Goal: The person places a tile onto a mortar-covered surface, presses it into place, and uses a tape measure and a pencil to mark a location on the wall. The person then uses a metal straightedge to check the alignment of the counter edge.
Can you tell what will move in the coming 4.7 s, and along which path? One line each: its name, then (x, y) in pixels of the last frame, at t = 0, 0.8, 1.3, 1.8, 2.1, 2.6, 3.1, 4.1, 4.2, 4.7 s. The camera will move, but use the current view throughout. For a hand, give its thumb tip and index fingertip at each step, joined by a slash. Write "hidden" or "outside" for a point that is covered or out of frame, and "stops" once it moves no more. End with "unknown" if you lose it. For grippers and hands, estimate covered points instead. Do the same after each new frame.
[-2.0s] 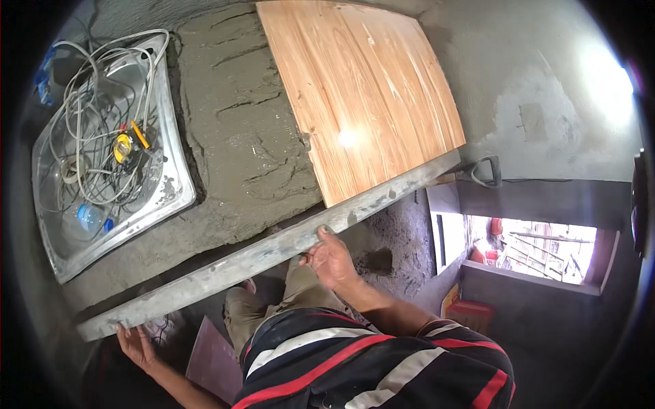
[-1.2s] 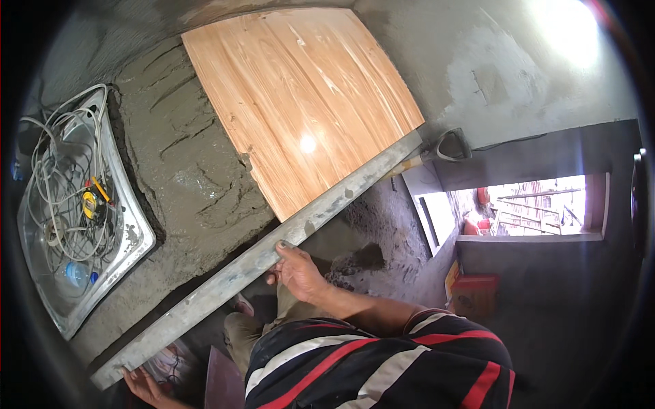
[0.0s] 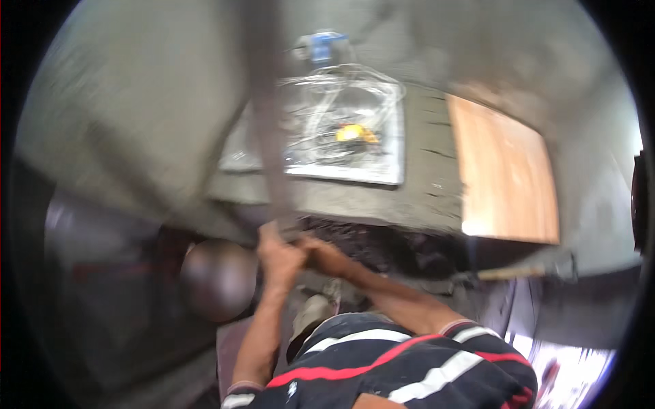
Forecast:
long metal straightedge: (272, 164) (242, 233) (240, 235) (251, 219) stops
left hand: (302, 236)/(277, 227) (235, 216)/(227, 228) (232, 218)/(233, 229) (350, 213)/(339, 212) (433, 112)/(428, 106) (441, 101)/(438, 92) (445, 101)/(439, 91) (445, 100)/(439, 88) (448, 105)/(441, 93) (480, 140)/(476, 126)
right hand: (302, 266)/(299, 249) (381, 292)/(386, 281) (459, 267)/(457, 266) (528, 242)/(520, 243) (528, 239)/(522, 243) stops

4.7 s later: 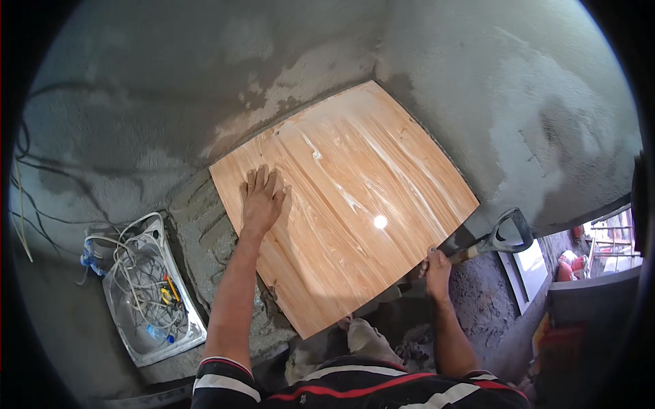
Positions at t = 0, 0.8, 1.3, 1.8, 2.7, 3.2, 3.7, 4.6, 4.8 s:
long metal straightedge: (174, 395) (174, 395) (173, 400) outside outside outside (287, 400) (246, 370) (254, 377)
left hand: (284, 189)/(272, 171) (261, 391)/(262, 384) (174, 385)/(182, 385) (188, 408)/(184, 398) outside outside outside/(209, 404) (209, 383)/(211, 377) (201, 388)/(201, 382)
right hand: (432, 247)/(428, 260) (371, 333)/(377, 338) (284, 390)/(294, 384) (304, 376)/(311, 379) (357, 332)/(351, 334) (372, 329)/(363, 328) (385, 316)/(377, 315) (410, 282)/(397, 274) (387, 290)/(379, 280)

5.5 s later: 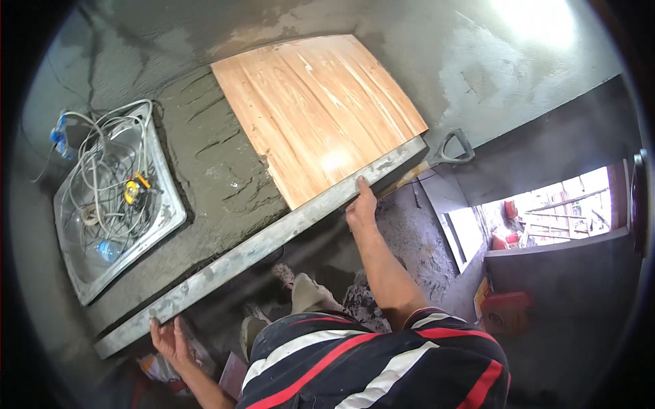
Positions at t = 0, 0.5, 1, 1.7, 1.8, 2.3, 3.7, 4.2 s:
long metal straightedge: (274, 236) (228, 274) (218, 282) (267, 250) (265, 251) (279, 243) (227, 301) (203, 363)
left hand: (153, 321)/(155, 313) (149, 324)/(151, 316) (146, 327)/(145, 320) (139, 339)/(141, 330) (140, 339)/(141, 330) (140, 341)/(143, 331) (151, 346)/(152, 339) outside
right hand: (361, 178)/(358, 176) (374, 180)/(365, 180) (367, 174)/(361, 174) (362, 178)/(357, 174) (362, 178)/(356, 175) (361, 178)/(355, 174) (367, 195)/(356, 192) (337, 224)/(326, 223)

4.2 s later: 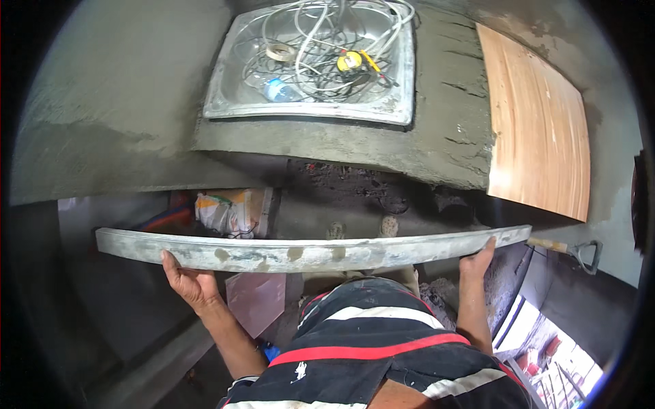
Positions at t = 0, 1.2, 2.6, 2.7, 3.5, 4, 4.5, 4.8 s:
long metal straightedge: (307, 256) (219, 184) hidden hidden hidden hidden hidden hidden
wood-grain square tile: (537, 123) (537, 123) (551, 140) stops
left hand: (164, 253)/(169, 238) (171, 174)/(183, 180) (470, 67)/(462, 67) (474, 71)/(466, 73) (476, 75)/(473, 79) (485, 78)/(478, 80) (477, 75)/(474, 78) (478, 76)/(476, 77)
right hand: (493, 236)/(484, 227) (477, 261)/(469, 260) (576, 222)/(569, 223) stops

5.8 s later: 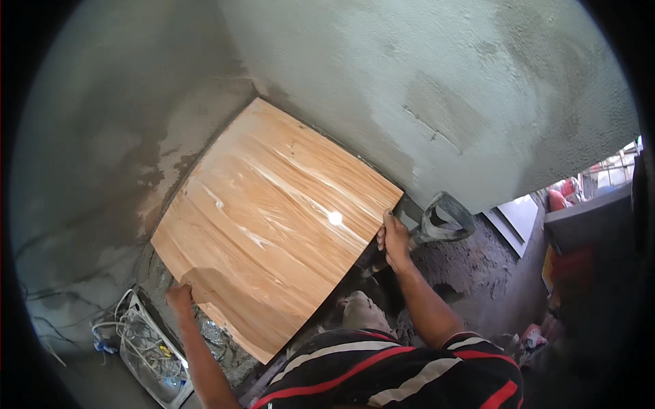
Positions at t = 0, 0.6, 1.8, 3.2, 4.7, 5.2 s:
wood-grain square tile: (271, 221) (269, 223) (269, 226) (269, 220) (262, 233) (262, 233)
left hand: (188, 284)/(190, 288) (189, 285)/(189, 288) (217, 267)/(191, 254) (230, 264)/(205, 251) (264, 390)/(249, 369) outside
right hand: (388, 211)/(382, 225) (386, 208)/(383, 221) (342, 234)/(354, 208) (300, 166)/(313, 141) (263, 284)/(260, 276) (241, 399)/(243, 393)

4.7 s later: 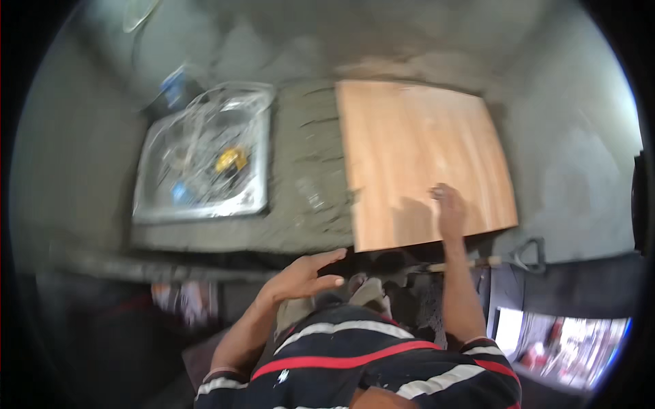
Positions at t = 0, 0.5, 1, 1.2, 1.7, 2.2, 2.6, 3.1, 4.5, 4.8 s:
long metal straightedge: (174, 272) (174, 272) (165, 269) (164, 275) (186, 301) (231, 297) (252, 296) (319, 292) (291, 268) (269, 269)
left hand: (345, 273)/(342, 243) (173, 286)/(163, 282) (168, 263)/(176, 268) (171, 273)/(176, 272) (167, 294)/(172, 288) (166, 290)/(175, 283) (167, 291)/(180, 284) (177, 283)/(187, 273) (230, 267)/(239, 263) (217, 268)/(224, 262)
right hand: (439, 188)/(437, 182) (319, 263)/(321, 259) (337, 305)/(344, 299) (347, 307)/(352, 302) (367, 294)/(366, 293) (379, 286)/(377, 303) (406, 278)/(388, 290) (436, 268)/(424, 267) (474, 245)/(465, 240) (463, 242)/(454, 238)

